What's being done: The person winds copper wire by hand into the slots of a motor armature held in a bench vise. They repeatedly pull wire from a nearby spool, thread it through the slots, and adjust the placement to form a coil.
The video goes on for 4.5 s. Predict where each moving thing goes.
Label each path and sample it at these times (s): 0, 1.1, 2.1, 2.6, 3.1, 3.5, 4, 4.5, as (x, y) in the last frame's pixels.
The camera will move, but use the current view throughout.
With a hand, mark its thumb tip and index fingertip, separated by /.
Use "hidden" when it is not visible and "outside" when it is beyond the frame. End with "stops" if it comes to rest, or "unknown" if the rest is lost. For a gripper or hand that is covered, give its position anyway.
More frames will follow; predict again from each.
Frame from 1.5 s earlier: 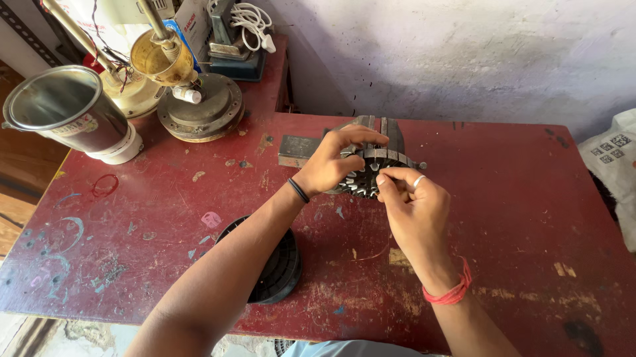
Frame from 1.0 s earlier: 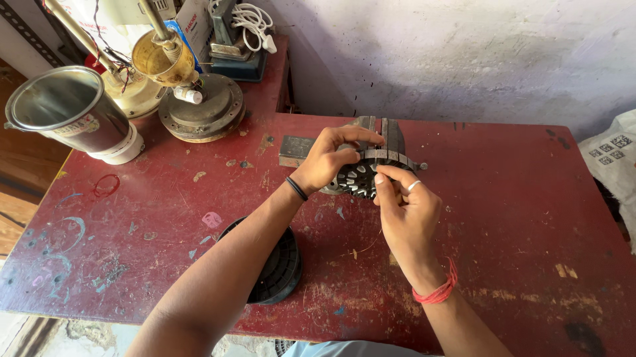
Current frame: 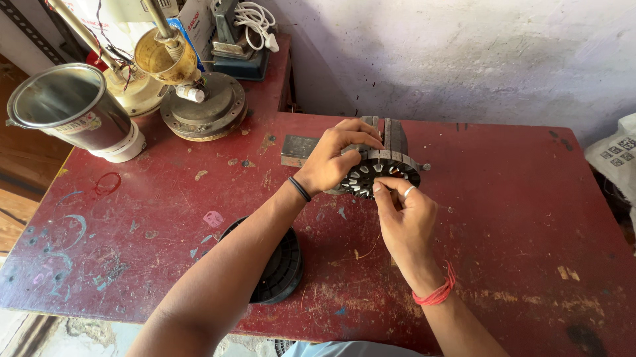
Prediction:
strand of copper wire: (376, 180) hidden (352, 152) (351, 152) (364, 171) (375, 188) (393, 194) (411, 199)
left hand: (356, 159)/(377, 148) (381, 174)/(389, 145) (343, 137)/(353, 129) (343, 136)/(353, 129) (313, 180)/(320, 153) (326, 213)/(333, 201) (378, 183)/(395, 174) (387, 185)/(393, 179)
right hand: (377, 185)/(375, 182) (397, 214)/(407, 194) (396, 172)/(409, 145) (390, 170)/(397, 149) (360, 247)/(358, 241) (377, 197)/(386, 189) (386, 198)/(385, 196) (418, 209)/(414, 211)

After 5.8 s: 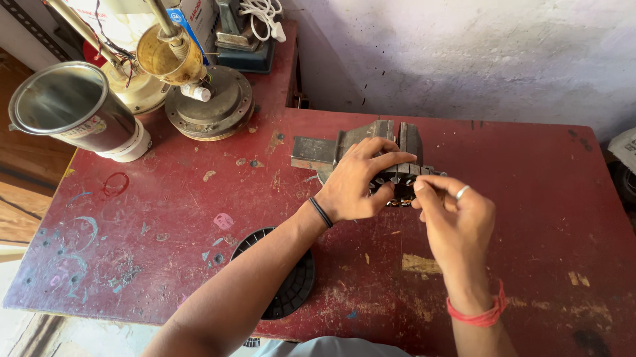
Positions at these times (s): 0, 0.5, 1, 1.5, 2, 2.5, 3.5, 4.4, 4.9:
strand of copper wire: (416, 179) (397, 178) (385, 198) (377, 245) hidden hidden hidden (391, 268) (366, 322)
left hand: (382, 193)/(409, 157) (379, 193)/(408, 157) (373, 189)/(391, 164) (394, 183)/(401, 158) (391, 187)/(399, 165) (380, 186)/(400, 158) (368, 181)/(396, 150) (393, 187)/(400, 158) (390, 181)/(399, 154)
right hand: (420, 184)/(421, 176) (400, 183)/(401, 176) (387, 205)/(388, 205) (376, 252)/(381, 245) (410, 210)/(449, 159) (406, 198)/(436, 146) (412, 198)/(426, 187) (390, 273)/(394, 273) (390, 193)/(391, 191)

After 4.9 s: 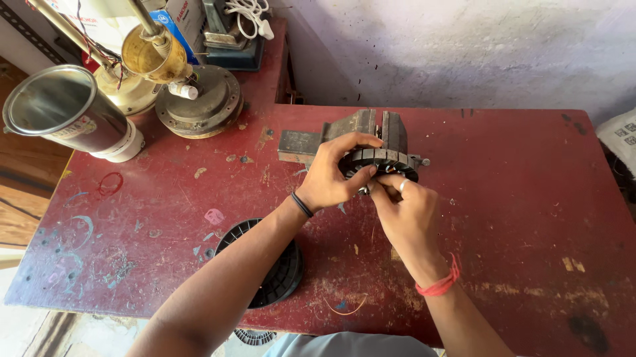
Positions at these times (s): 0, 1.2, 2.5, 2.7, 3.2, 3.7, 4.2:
strand of copper wire: (350, 311) (401, 212) (417, 219) (425, 206) (417, 164) (417, 162) (384, 219)
left hand: (371, 170)/(377, 143) (369, 163)/(359, 150) (390, 180)/(386, 143) (390, 180)/(387, 144) (390, 181)/(391, 143) (389, 179)/(393, 141) (386, 185)/(402, 150)
right hand: (373, 183)/(374, 181) (404, 217)/(404, 217) (423, 222)/(424, 229) (435, 211)/(431, 213) (440, 163)/(432, 166) (429, 137)/(430, 145) (411, 124)/(412, 129)

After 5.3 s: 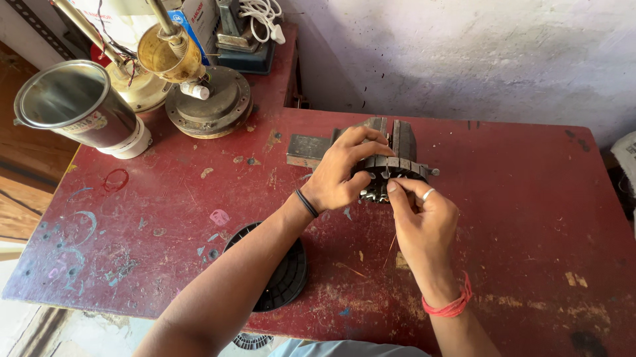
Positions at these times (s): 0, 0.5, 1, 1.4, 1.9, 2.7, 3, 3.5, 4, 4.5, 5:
black spool of copper wire: (268, 269) (268, 269) (268, 269) (268, 269) (268, 269) (268, 269) (268, 269) (275, 248) (307, 241) (310, 234) (253, 194)
strand of copper wire: (390, 182) (384, 186) (379, 193) (378, 217) (369, 195) (352, 156) hidden hidden hidden hidden (342, 240)
left hand: (361, 182)/(388, 153) (355, 174)/(378, 150) (362, 179)/(380, 160) (379, 177)/(387, 156) (386, 182)/(385, 160) (373, 171)/(375, 125) (325, 263)/(315, 174) (280, 295)/(277, 198) (297, 275)/(275, 180) (296, 272)/(283, 174) (224, 221)/(227, 154)
right hand: (393, 185)/(391, 181) (384, 192)/(384, 196) (379, 197)/(379, 202) (379, 226)/(379, 235) (407, 178)/(444, 134) (437, 198)/(448, 181) (401, 250)/(399, 245) (319, 286)/(313, 235) (336, 259)/(331, 240) (337, 268)/(342, 203) (360, 251)/(357, 248)

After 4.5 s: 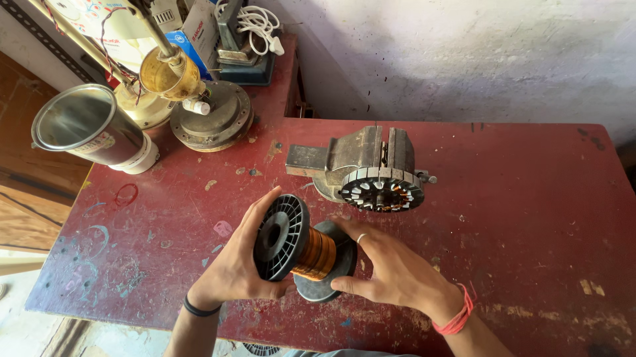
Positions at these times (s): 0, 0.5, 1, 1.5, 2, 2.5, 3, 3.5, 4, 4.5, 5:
black spool of copper wire: (303, 248) (245, 210) (199, 222) (268, 255) (268, 270) (249, 253) (230, 244) (245, 252) (229, 254) stops
strand of copper wire: hidden (335, 253) (384, 266) (373, 267) hidden hidden hidden (383, 206) (377, 191) (407, 226) (408, 176)
left hand: (290, 287)/(276, 189) (215, 239)/(222, 171) (166, 248)/(182, 186) (274, 289)/(246, 203) (240, 321)/(236, 212) (239, 289)/(224, 204) (256, 262)/(199, 204) (277, 282)/(222, 210) (359, 206)/(371, 137) (385, 195)/(394, 166) (386, 193)/(397, 159)
right hand: (333, 281)/(337, 215) (356, 263)/(354, 260) (412, 285)/(415, 285) (402, 221)/(407, 205) (327, 288)/(322, 233) (386, 249)/(381, 260) (380, 342)/(382, 309) (387, 215)/(394, 202) (377, 198)/(382, 194) (414, 231)/(413, 234) (420, 176)/(421, 178)

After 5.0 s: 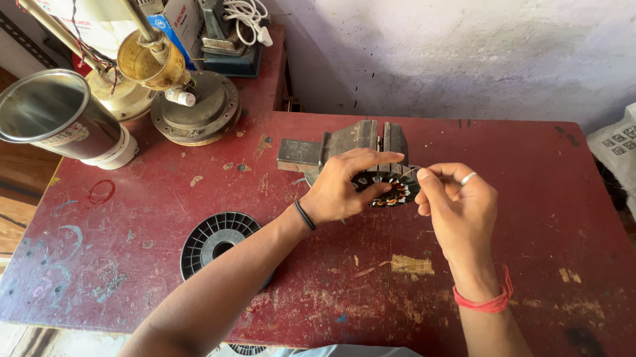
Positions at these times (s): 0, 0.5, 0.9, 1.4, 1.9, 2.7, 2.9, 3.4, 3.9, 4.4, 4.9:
strand of copper wire: (409, 173) (404, 165) (399, 181) (377, 177) (379, 187) (373, 203) (371, 211) (360, 238) (362, 212) (368, 225) (356, 231)
left hand: (388, 189)/(401, 156) (385, 189)/(402, 165) (377, 187)/(393, 151) (361, 200)/(395, 162) (355, 187)/(380, 160) (357, 184)/(374, 164) (364, 184)/(379, 162) (381, 188)/(380, 165) (370, 182)/(383, 162) (375, 183)/(385, 162) (378, 184)/(387, 157)
right hand: (423, 173)/(423, 174) (412, 155)/(413, 155) (405, 185)/(401, 182) (382, 183)/(380, 196) (383, 193)/(379, 194) (372, 212)/(368, 221) (366, 225)/(363, 237) (353, 253)/(354, 260) (359, 220)/(369, 208) (365, 245)/(363, 251) (356, 288)/(363, 277)

